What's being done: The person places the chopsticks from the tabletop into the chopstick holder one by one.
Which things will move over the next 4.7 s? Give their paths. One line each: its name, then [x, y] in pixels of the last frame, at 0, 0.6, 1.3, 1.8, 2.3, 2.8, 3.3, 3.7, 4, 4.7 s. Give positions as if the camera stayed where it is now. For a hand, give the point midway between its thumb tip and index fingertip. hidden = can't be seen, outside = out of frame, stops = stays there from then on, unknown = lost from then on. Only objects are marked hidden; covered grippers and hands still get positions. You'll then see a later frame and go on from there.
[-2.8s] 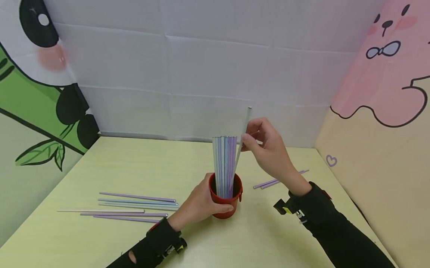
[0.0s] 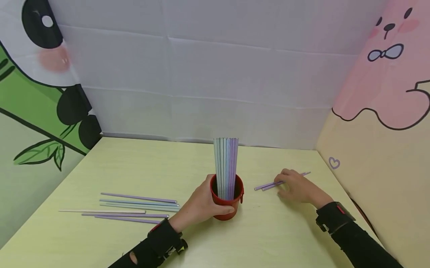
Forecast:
purple chopstick: [286, 181] [289, 186] [284, 172] [271, 163] [248, 149] [237, 161] hidden hidden hidden hidden
right hand: [270, 188] [272, 190] [268, 171] unknown

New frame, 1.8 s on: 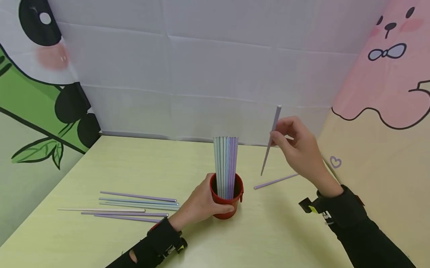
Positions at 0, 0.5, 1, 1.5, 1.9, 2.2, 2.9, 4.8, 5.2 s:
purple chopstick: [271, 161] [249, 146] [237, 159] hidden hidden hidden hidden hidden hidden
purple chopstick: [280, 180] [280, 180] [280, 180] [280, 180] [280, 180] [280, 180] [280, 180] hidden [247, 141]

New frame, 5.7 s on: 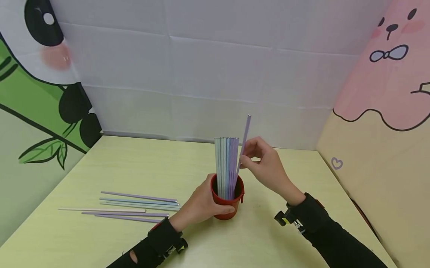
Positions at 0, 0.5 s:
right hand: [236, 154] [232, 162]

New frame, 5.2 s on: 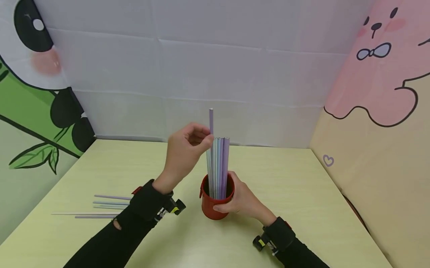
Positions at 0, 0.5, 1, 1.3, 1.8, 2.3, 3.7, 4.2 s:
purple chopstick: [212, 150] [218, 164] hidden hidden hidden hidden hidden hidden
purple chopstick: [118, 217] [118, 217] [118, 217] [118, 217] [118, 217] [118, 217] [123, 220] [146, 193]
left hand: [205, 136] [211, 152] [198, 154] [182, 156] [159, 179] [137, 204] [131, 216] [155, 189]

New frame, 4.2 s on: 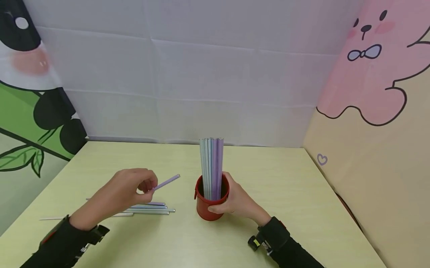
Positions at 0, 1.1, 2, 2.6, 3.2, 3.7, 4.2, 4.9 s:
purple chopstick: [140, 196] [205, 145] [217, 167] hidden hidden hidden hidden hidden
left hand: [149, 191] [198, 134] [208, 153] [187, 159] [151, 181] [128, 203] [111, 216] [112, 218]

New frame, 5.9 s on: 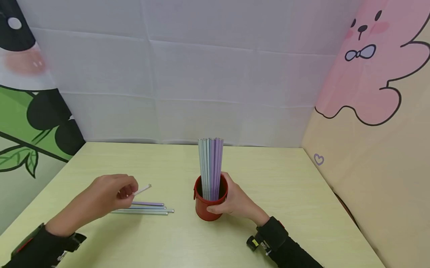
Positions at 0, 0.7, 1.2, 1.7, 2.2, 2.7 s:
white chopstick: [118, 203] [171, 161] [195, 146] [202, 160] [216, 179] hidden
left hand: [129, 195] [171, 147] [187, 128] [196, 140] [202, 154] [190, 160]
right hand: [204, 189] [202, 189] [202, 188] [202, 189] [209, 195] [209, 196]

